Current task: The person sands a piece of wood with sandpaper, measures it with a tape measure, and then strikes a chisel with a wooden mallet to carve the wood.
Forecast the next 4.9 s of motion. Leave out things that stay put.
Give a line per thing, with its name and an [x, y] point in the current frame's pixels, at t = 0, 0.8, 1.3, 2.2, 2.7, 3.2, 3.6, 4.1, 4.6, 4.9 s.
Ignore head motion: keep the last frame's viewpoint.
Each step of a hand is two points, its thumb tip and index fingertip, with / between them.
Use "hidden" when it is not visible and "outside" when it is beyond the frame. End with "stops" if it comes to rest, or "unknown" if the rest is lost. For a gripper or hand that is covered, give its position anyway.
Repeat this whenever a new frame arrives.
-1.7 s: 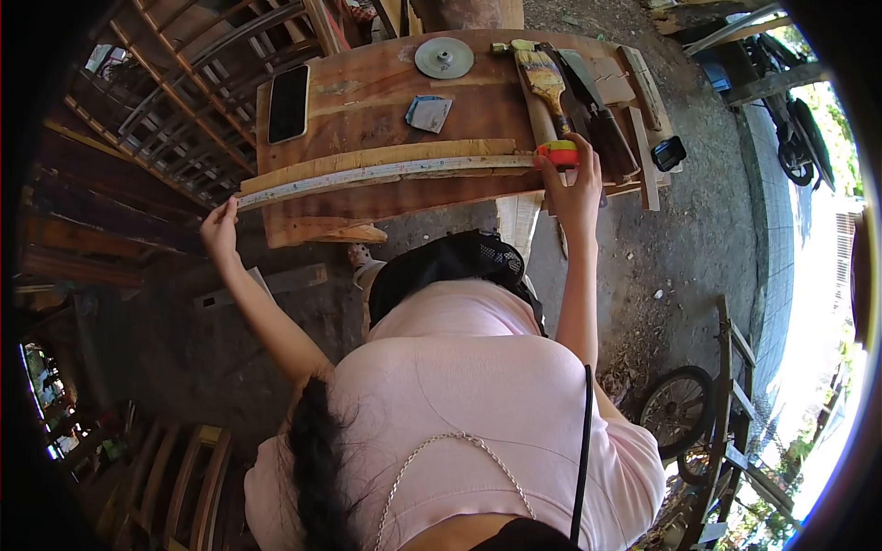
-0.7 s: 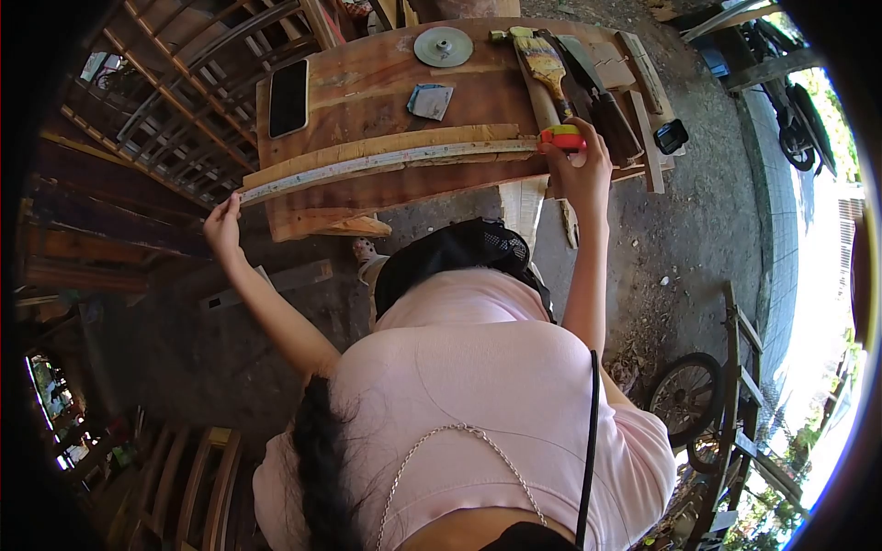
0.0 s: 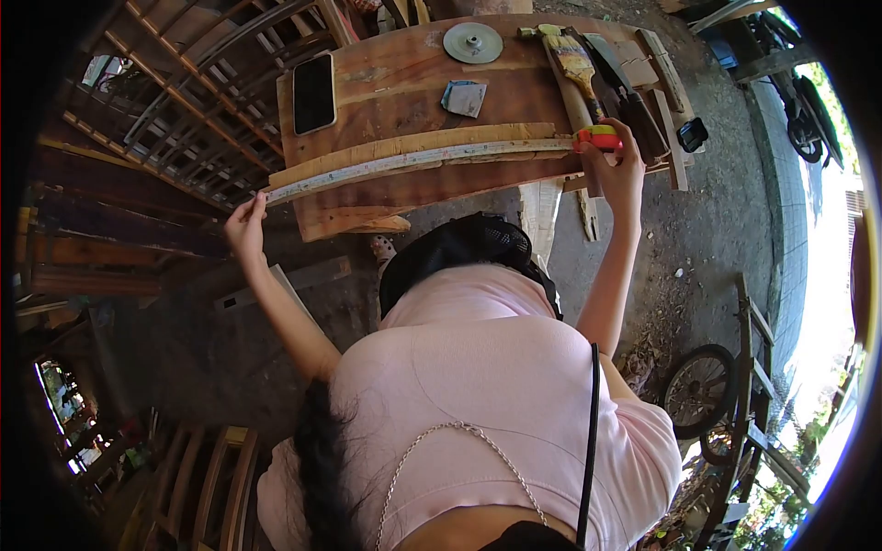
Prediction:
red and yellow tape measure: [598, 138] [599, 139] [601, 139] [390, 169] [324, 148] [526, 179] [534, 195] [524, 171] [519, 179] [518, 179]
left hand: [260, 193]/[261, 196] [260, 192]/[262, 197] [262, 192]/[264, 197] [261, 195]/[265, 200] [248, 179]/[269, 175] [502, 142]/[492, 141] [513, 128]/[503, 124] stops
right hand: [583, 145]/[604, 122] [584, 145]/[604, 122] [590, 140]/[608, 121] [381, 182]/[381, 146] [308, 162]/[334, 130] [507, 182]/[533, 168] [517, 192]/[543, 192] [507, 179]/[529, 174] [504, 181]/[528, 172] [501, 179]/[524, 168]

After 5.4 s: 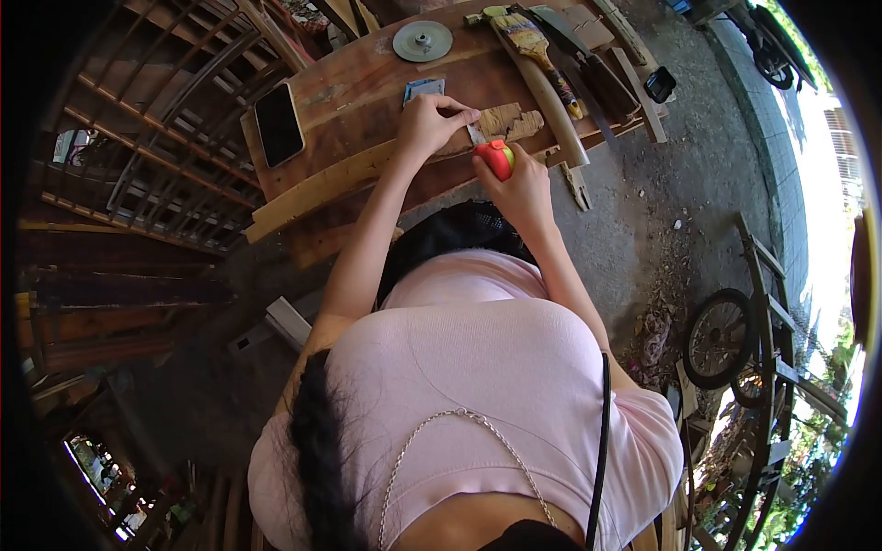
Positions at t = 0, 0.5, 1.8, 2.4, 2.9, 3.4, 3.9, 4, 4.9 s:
red and yellow tape measure: [496, 158] [497, 152] hidden [496, 149] [496, 150] [497, 150] [500, 151] [499, 151] [493, 69]

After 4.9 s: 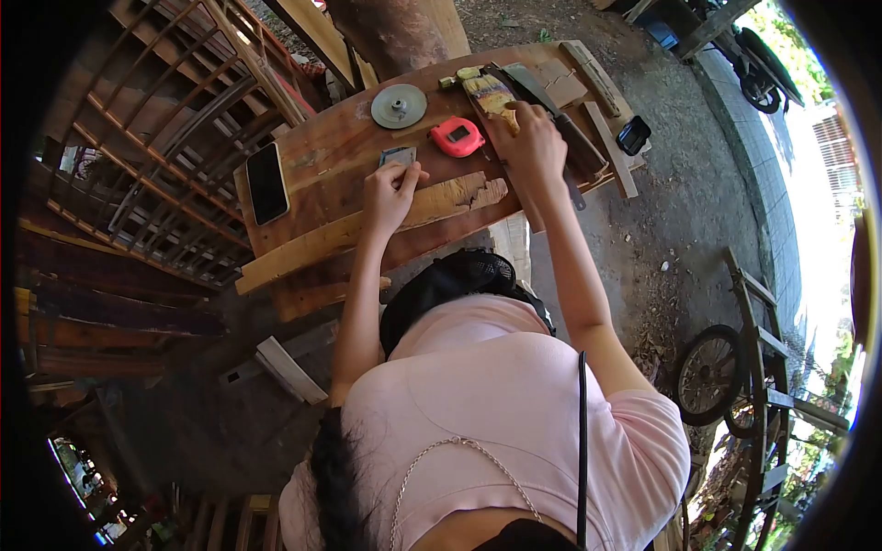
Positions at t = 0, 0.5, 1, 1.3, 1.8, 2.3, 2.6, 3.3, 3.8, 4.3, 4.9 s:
wide flat-bladed metal scraper: [535, 91] [561, 105] [505, 195] [496, 194] [510, 157] [456, 124] [448, 127] stops
long chisel with round wooden handle: [562, 121] [562, 121] [562, 121] [562, 121] [562, 121] [590, 131] [635, 172] [523, 198] [517, 200] [511, 200] [494, 200]
flat wooden stick mallet: [612, 149] [612, 149] [612, 149] [612, 149] [612, 149] [612, 149] [612, 149] [612, 149] [610, 143] [631, 132] [709, 210]
left hand: [419, 163]/[422, 174] [417, 161]/[420, 173] [513, 206]/[522, 168] [536, 208]/[534, 180] [535, 170]/[532, 147] [488, 112]/[464, 106] [480, 109]/[456, 100] [562, 211]/[552, 183] [557, 206]/[547, 190] [552, 202]/[541, 190] [544, 195]/[532, 190]
right hand: [492, 117]/[515, 111] [587, 134]/[596, 129] [559, 203]/[558, 180] [551, 207]/[545, 183] [576, 157]/[585, 146] [617, 164]/[622, 151] [671, 212]/[674, 188] [583, 207]/[572, 176] [622, 166]/[626, 162] [628, 164]/[639, 165] [704, 224]/[694, 198]

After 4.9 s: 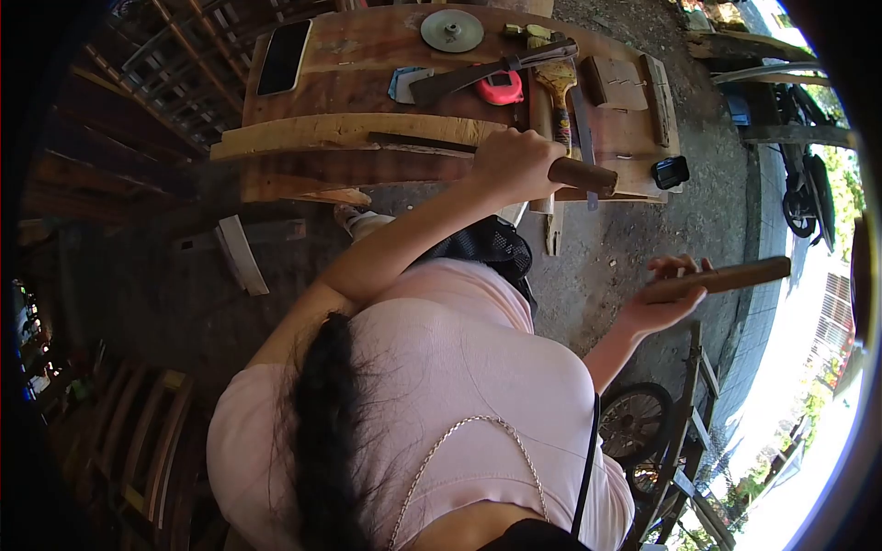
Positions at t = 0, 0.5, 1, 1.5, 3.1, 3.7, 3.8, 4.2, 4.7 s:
long chisel with round wooden handle: [507, 157] [473, 144] [420, 131] [374, 127] [276, 115] [266, 121] [332, 124] [482, 155] [471, 142]
flat wooden stick mallet: [717, 280] [698, 312] [572, 172] [675, 233] [446, 111] [514, 87] [583, 130] [694, 267] [593, 182]
left hand: [561, 178]/[551, 167] [534, 157]/[521, 147] [484, 145]/[473, 130] [430, 129]/[422, 118] [316, 100]/[307, 88] [321, 105]/[310, 93] [393, 125]/[384, 111] [541, 191]/[531, 175] [531, 165]/[526, 156]
right hand: [708, 291]/[709, 260] [696, 301]/[684, 275] [554, 219]/[552, 230] [623, 206]/[613, 217] [416, 130]/[414, 137] [469, 143]/[477, 140] [535, 160]/[542, 162] [663, 258]/[663, 266] [595, 239]/[599, 236]

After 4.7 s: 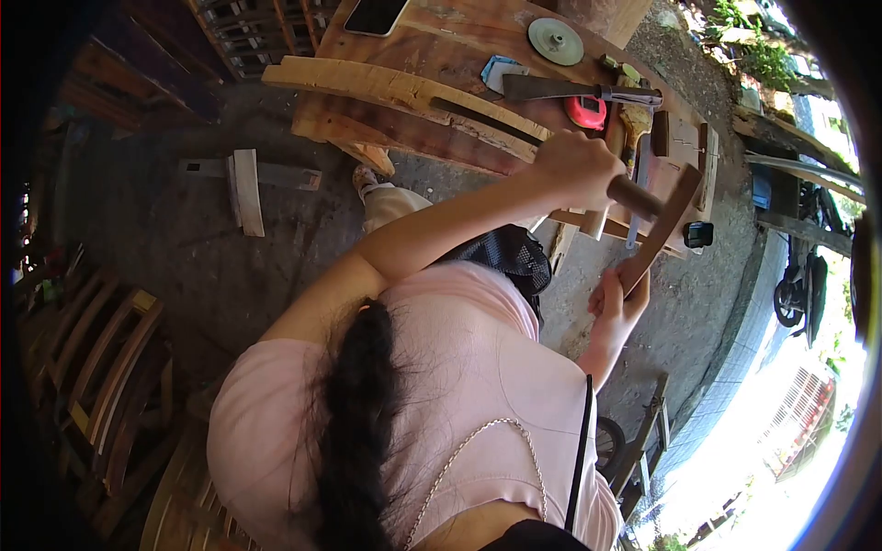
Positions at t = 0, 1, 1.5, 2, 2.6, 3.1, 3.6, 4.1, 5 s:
long chisel with round wooden handle: [565, 157] [515, 130] [456, 96] [421, 79] [370, 61] [353, 57] [351, 60] [558, 211] [549, 155]
flat wooden stick mallet: [661, 231] [670, 297] [651, 197] [693, 282] [599, 126] [679, 180] [523, 123] [682, 289] [683, 329]
left hand: [607, 196]/[604, 186] [564, 159]/[554, 148] [510, 129]/[507, 116] [474, 100]/[471, 84] [430, 73]/[420, 59] [410, 65]/[403, 49] [402, 69]/[394, 55] [576, 254]/[582, 243] [587, 190]/[583, 174]
right hand: [645, 279]/[647, 278] [627, 259]/[626, 263] [596, 230]/[598, 231] [647, 221]/[639, 226] [540, 171]/[541, 172] [577, 148]/[568, 156] [481, 143]/[491, 141] [641, 274]/[646, 275] [658, 300]/[648, 304]

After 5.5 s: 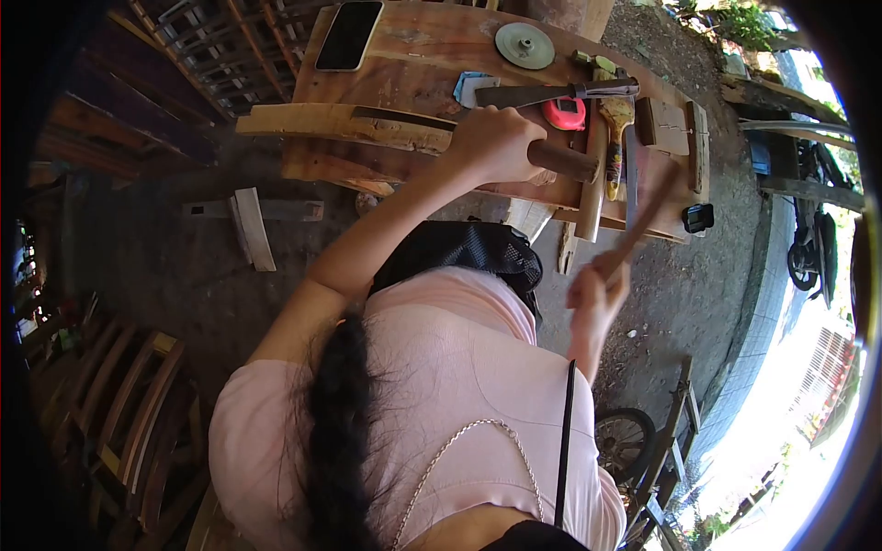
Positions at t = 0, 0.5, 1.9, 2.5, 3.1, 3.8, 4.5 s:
long chisel with round wooden handle: [489, 138] [456, 121] [348, 89] [325, 83] [525, 183] [488, 147] [413, 114]
flat wooden stick mallet: [642, 220] [703, 284] [626, 128] [446, 97] [668, 259] [696, 335] [678, 286]
left hand: [543, 168]/[535, 153] [516, 143]/[507, 125] [402, 87]/[390, 80] [379, 75]/[372, 64] [562, 217]/[560, 202] [540, 170]/[531, 158] [466, 125]/[459, 111]
right hand: [584, 266]/[592, 263] [642, 250]/[645, 258] [546, 152]/[548, 160] [416, 164]/[425, 157] [623, 266]/[628, 269] [643, 277]/[648, 280] [617, 233]/[611, 243]

